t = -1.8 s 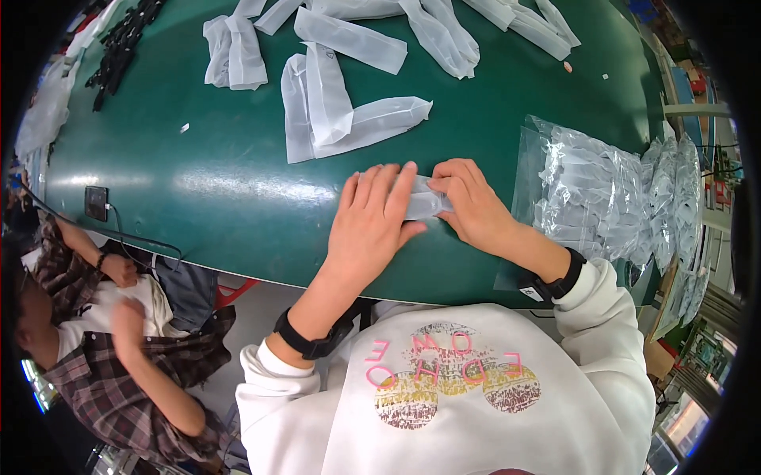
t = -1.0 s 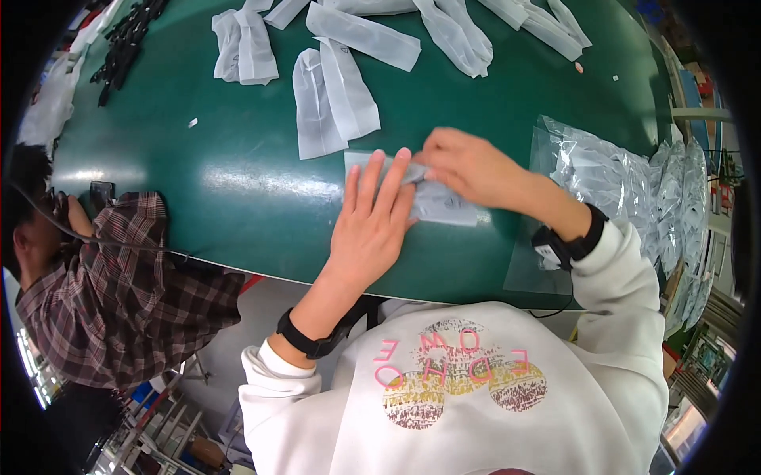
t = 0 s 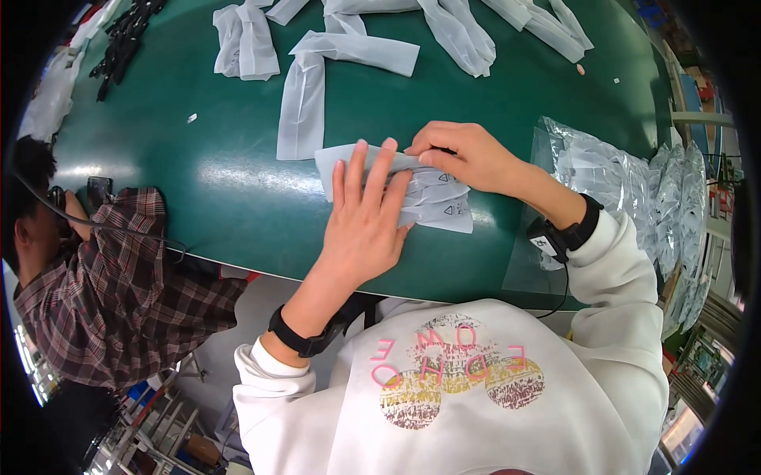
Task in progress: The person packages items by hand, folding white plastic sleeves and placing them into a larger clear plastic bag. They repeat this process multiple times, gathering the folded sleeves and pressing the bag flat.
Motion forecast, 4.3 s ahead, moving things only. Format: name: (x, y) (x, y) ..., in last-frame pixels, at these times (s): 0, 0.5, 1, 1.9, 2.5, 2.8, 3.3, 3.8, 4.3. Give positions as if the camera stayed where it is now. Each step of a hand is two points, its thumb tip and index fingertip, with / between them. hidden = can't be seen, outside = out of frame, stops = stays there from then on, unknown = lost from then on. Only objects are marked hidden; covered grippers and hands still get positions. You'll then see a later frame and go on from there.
bunch of white plastic sleeves: (422, 199) (421, 196) (425, 190) (557, 237) (576, 215) (568, 216) hidden hidden hidden
white plastic sleeve: (361, 50) (369, 56) (448, 155) hidden hidden hidden hidden hidden hidden
clear bag packed with sleeves: (597, 180) (597, 180) (597, 180) (634, 239) (628, 234) (622, 229) (621, 222) (610, 196) (596, 128)
left hand: (399, 219)/(407, 164) (406, 226)/(420, 171) (406, 220)/(426, 155) (532, 247)/(580, 220) (570, 237)/(557, 173) (554, 243)/(551, 188) (532, 227)/(550, 184) (494, 276)/(508, 229) (496, 275)/(512, 228)
right hand: (424, 169)/(414, 153) (395, 78)/(385, 57) (446, 167)/(427, 134) (573, 272)/(582, 269) (536, 278)/(551, 274) (535, 278)/(551, 274) (542, 286)/(560, 270) (543, 253)/(580, 217) (581, 168)/(598, 148)

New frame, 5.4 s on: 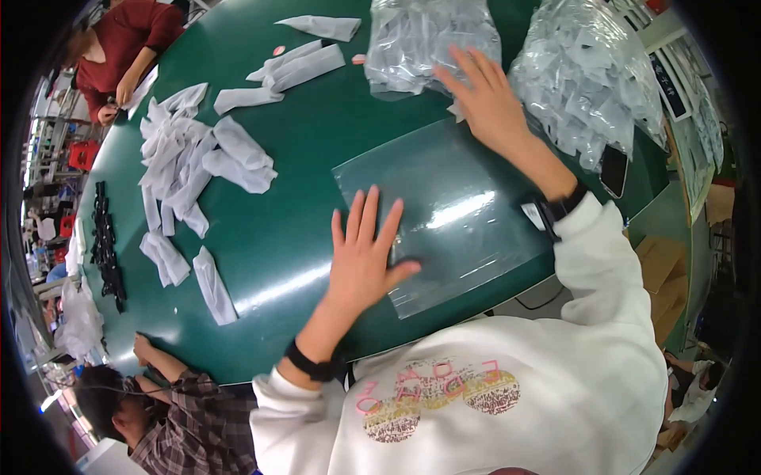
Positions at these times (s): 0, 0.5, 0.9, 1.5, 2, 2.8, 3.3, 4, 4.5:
white plastic sleeve: (214, 286) (214, 286) (214, 286) (214, 286) (244, 260) (294, 262) hidden hidden hidden
clear plastic bag: (442, 214) (432, 225) (426, 222) (442, 160) (361, 162) stops
white plastic sleeve: hidden hidden (231, 177) (231, 177) (247, 164) (266, 249) hidden hidden hidden
white plastic sleeve: hidden hidden (243, 142) (243, 142) (243, 142) (243, 142) (261, 179) (277, 231) hidden
left hand: (407, 233)/(401, 187) (364, 265)/(348, 239) (398, 238)/(407, 248) (233, 269)/(219, 267) (255, 290)/(232, 271) (284, 276)/(271, 259) (300, 275)/(283, 245) (295, 273)/(283, 245) (295, 271)/(280, 246)
right hand: (455, 115)/(430, 81) (403, 249)/(387, 226) (406, 232)/(396, 221) (448, 115)/(456, 112) (286, 163)/(267, 152) (321, 255)/(288, 238) (285, 212)/(259, 188) (289, 234)/(276, 223) (291, 237)/(282, 228)

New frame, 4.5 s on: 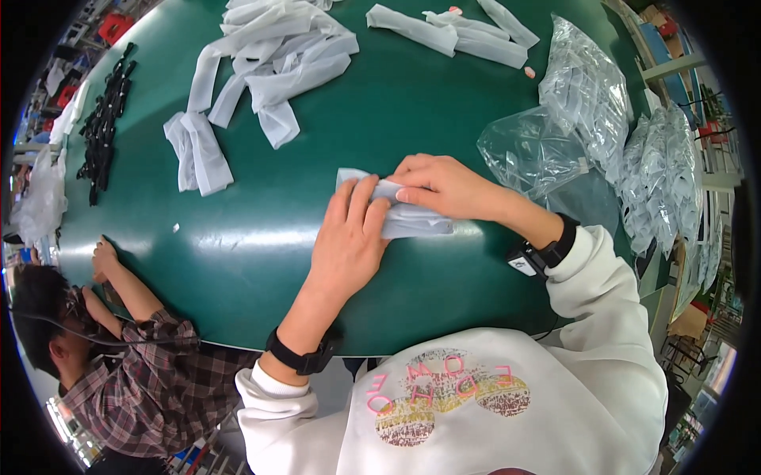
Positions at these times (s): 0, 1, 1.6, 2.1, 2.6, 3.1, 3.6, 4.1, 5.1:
clear plastic bag: (547, 166) (547, 166) (547, 166) (547, 166) (547, 166) (565, 231) (598, 270) (603, 240) (574, 247)
bunch of white plastic sleeves: (398, 208) (395, 169) (409, 200) (394, 187) (401, 190) (426, 215) (530, 239) (532, 219) (546, 155)
white plastic sleeve: (411, 30) (425, 166) hidden hidden hidden hidden hidden hidden hidden
white plastic sleeve: (490, 47) (490, 47) (425, 97) (427, 188) hidden hidden hidden hidden hidden
left hand: (379, 233)/(387, 199) (406, 210)/(377, 158) (399, 245)/(384, 185) (409, 228)/(381, 177) (403, 236)/(386, 177) (403, 255)/(416, 188) (504, 270)/(549, 236) (532, 253)/(544, 201) (553, 198)/(548, 141)
right hand: (405, 194)/(392, 180) (448, 186)/(428, 149) (450, 125)/(449, 109) (431, 238)/(418, 209) (431, 197)/(441, 173) (511, 243)/(514, 244) (526, 294)/(534, 290) (539, 313)/(547, 312) (500, 357)/(514, 356)

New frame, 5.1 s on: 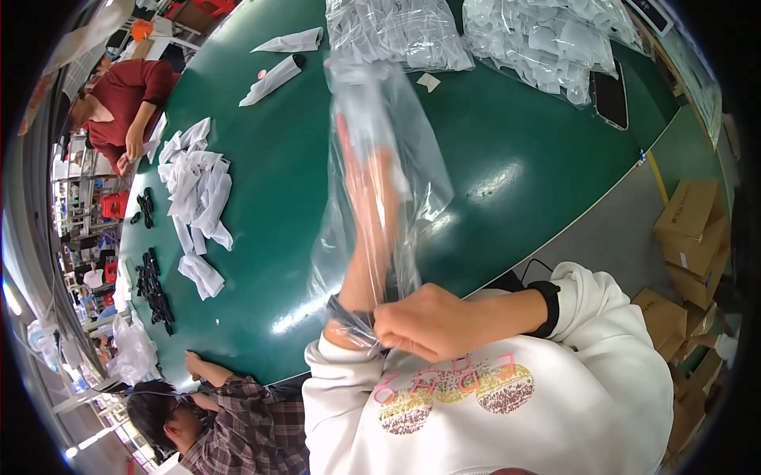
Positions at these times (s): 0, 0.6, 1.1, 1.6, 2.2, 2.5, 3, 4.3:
clear plastic bag: (380, 202) (406, 200) (405, 176) (402, 147) (285, 230) stops
bunch of white plastic sleeves: (366, 125) (421, 128) (415, 113) (420, 118) (357, 140) stops
white plastic sleeve: (207, 272) (207, 272) (207, 272) (207, 272) (287, 270) (311, 284) (297, 233) (303, 290)
white plastic sleeve: (195, 278) (195, 278) (195, 278) (195, 278) (264, 259) (263, 267) (229, 287) (269, 266)
left hand: (400, 152)/(352, 116) (419, 164)/(424, 117) (420, 144)/(421, 107) (256, 255)/(244, 244) (297, 289)/(272, 268) (286, 283)/(252, 272) (236, 285)/(228, 277) (303, 307)/(290, 300)
right hand: (384, 334)/(391, 330) (438, 245)/(436, 220) (504, 203)/(493, 193) (429, 145)/(398, 122) (309, 271)/(280, 270) (336, 258)/(310, 258) (330, 234)/(318, 223) (304, 245)/(286, 237)

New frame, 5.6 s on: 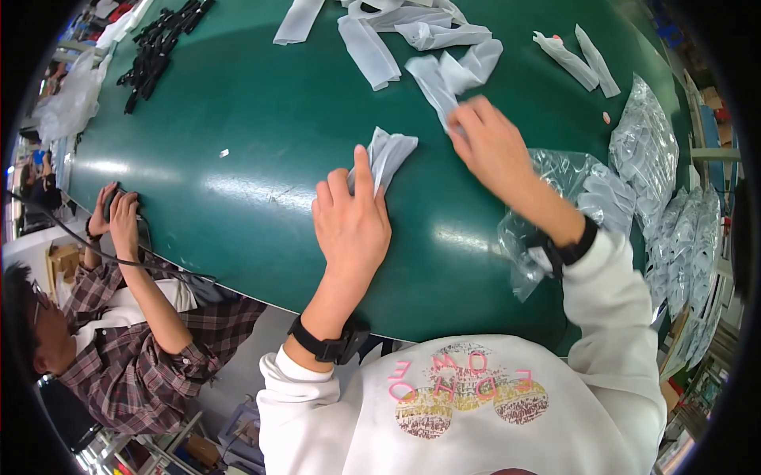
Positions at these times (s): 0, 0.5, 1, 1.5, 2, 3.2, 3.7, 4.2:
clear plastic bag: (571, 208) (571, 208) (571, 208) (571, 208) (571, 208) (571, 208) (571, 208) (568, 234)
bunch of white plastic sleeves: (380, 166) (431, 148) (435, 148) (450, 182) (428, 186) (416, 171) (413, 170) (431, 182)
white plastic sleeve: (436, 93) (453, 138) hidden hidden hidden hidden hidden hidden
white plastic sleeve: (472, 67) (472, 67) (476, 76) (417, 125) (433, 155) hidden hidden hidden
white plastic sleeve: (369, 52) (369, 52) (369, 52) (369, 52) (369, 50) (398, 136) (411, 133) hidden
left hand: (376, 197)/(365, 152) (437, 179)/(420, 129) (421, 184)/(432, 136) (431, 211)/(454, 170) (415, 230)/(434, 186) (423, 203)/(414, 144) (412, 219)/(417, 159) (408, 218)/(410, 172)
right hand: (450, 136)/(452, 124) (455, 184)/(442, 169) (485, 89)/(471, 74) (436, 137)/(432, 128) (384, 89)/(376, 78) (418, 135)/(406, 106) (441, 187)/(434, 138) (525, 295)/(533, 278)

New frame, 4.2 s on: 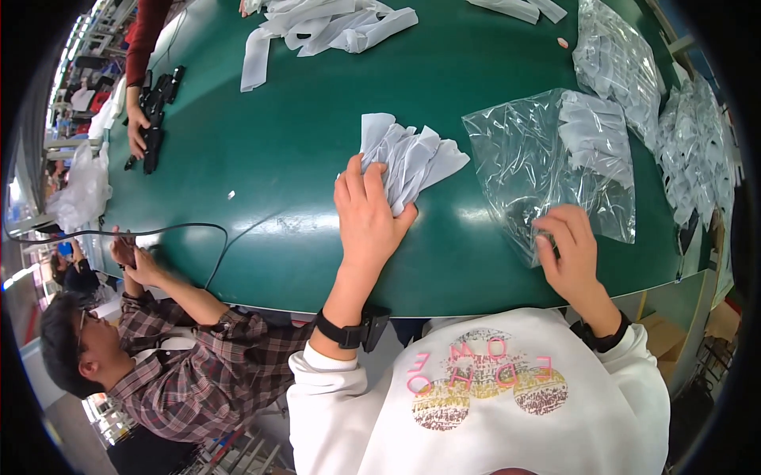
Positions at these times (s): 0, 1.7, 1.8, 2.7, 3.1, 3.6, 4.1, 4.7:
clear plastic bag: (549, 166) (607, 211) (605, 211) (598, 205) (570, 204) stops
bunch of white plastic sleeves: (404, 164) (627, 244) (624, 248) (624, 221) (624, 221) (624, 221) (624, 221) hidden
white plastic sleeve: hidden hidden hidden (444, 79) (444, 79) (440, 153) (443, 192) (420, 228)
left hand: (400, 203)/(383, 161) (565, 246)/(586, 209) (563, 250)/(589, 215) (559, 244)/(590, 211) (373, 114)/(376, 77) (426, 188)/(413, 170) (431, 218)/(449, 206) (396, 241)/(399, 212)
right hand: (534, 244)/(534, 224) (544, 265)/(557, 258) (542, 268)/(555, 261) (568, 263)/(568, 243) (516, 101)/(497, 72) (480, 178)/(473, 152) (448, 234)/(449, 221) (456, 223)/(440, 205)

